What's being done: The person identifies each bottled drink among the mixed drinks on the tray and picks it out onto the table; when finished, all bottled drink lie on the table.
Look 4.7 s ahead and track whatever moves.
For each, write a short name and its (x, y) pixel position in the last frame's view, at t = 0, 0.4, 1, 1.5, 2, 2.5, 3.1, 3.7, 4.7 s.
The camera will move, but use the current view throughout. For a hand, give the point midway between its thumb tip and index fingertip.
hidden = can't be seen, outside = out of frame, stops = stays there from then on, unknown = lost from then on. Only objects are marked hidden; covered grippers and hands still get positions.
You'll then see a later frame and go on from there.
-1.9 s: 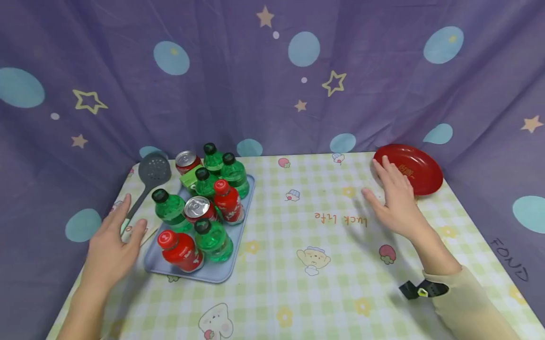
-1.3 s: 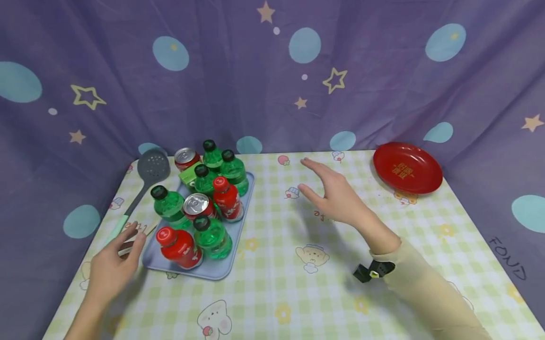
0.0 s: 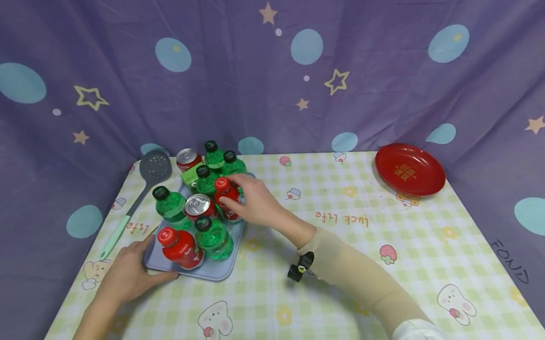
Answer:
red bottle: (228, 199) (228, 200) (238, 184) (258, 168) (287, 158) (306, 159) (323, 157) (346, 156) (363, 161)
right hand: (215, 190) (215, 190) (225, 176) (247, 158) (280, 147) (300, 146) (318, 144) (344, 142) (363, 144)

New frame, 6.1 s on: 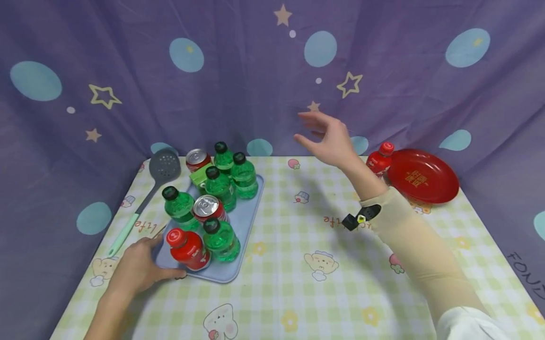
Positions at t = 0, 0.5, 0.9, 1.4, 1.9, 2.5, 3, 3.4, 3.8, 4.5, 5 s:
green bottle with black cap: (244, 176) (244, 176) (244, 176) (244, 176) (244, 175) (244, 175) (248, 172) (261, 163) (283, 159) (306, 159) (321, 159)
right hand: (290, 126) (263, 137) (245, 148) (233, 161) (231, 166) (232, 169) (237, 165) (249, 156) (270, 154) (293, 154) (309, 152)

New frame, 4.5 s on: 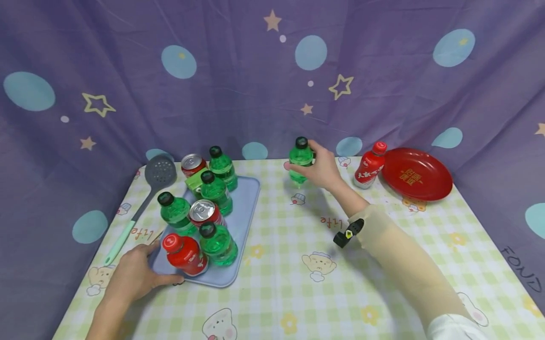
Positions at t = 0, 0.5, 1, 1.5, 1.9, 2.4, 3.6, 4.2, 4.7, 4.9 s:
green bottle with black cap: (301, 161) (315, 160) (330, 158) (338, 159) (339, 163) stops
right hand: (287, 156) (303, 154) (318, 152) (327, 153) (329, 156) (331, 158) (280, 125) (232, 130) (212, 143) (209, 147)

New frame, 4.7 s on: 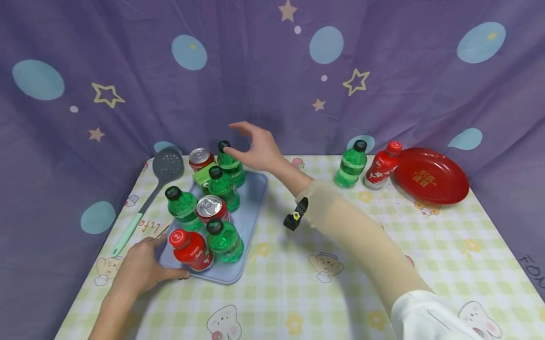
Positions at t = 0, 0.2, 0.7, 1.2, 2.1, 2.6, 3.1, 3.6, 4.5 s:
green bottle with black cap: (231, 165) (231, 165) (231, 162) (230, 161) (240, 159) (269, 152) (289, 153) (303, 154) (316, 161)
right hand: (221, 138) (218, 142) (216, 151) (217, 156) (229, 150) (258, 142) (277, 143) (293, 144) (306, 152)

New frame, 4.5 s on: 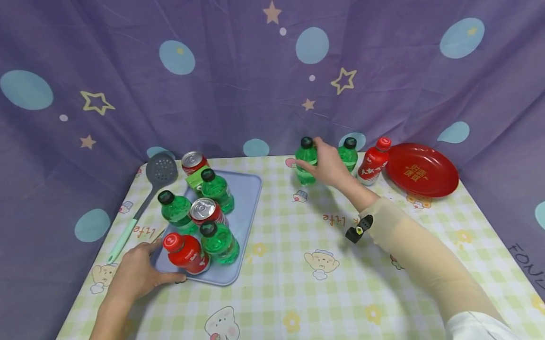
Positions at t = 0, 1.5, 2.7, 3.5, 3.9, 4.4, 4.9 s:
green bottle with black cap: (218, 191) (218, 191) (218, 191) (217, 189) (216, 189) (217, 188) (228, 177)
right hand: (298, 151) (281, 128) (205, 161) (198, 178) (198, 183) (199, 182) (212, 165)

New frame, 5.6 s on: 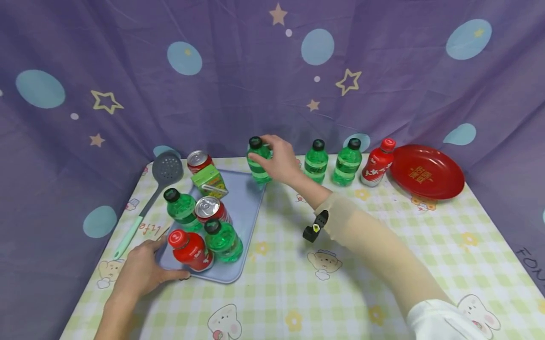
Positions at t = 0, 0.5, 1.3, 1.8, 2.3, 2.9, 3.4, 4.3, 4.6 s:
green bottle with black cap: (259, 161) (274, 161) (283, 163) (284, 164) stops
green bottle with black cap: (224, 241) (224, 241) (224, 241) (224, 241) (224, 241) (224, 241) (224, 241) (224, 239) (229, 223)
right hand: (246, 148) (263, 146) (274, 147) (273, 146) (250, 141) (209, 202) (202, 231) (208, 238) (213, 223)

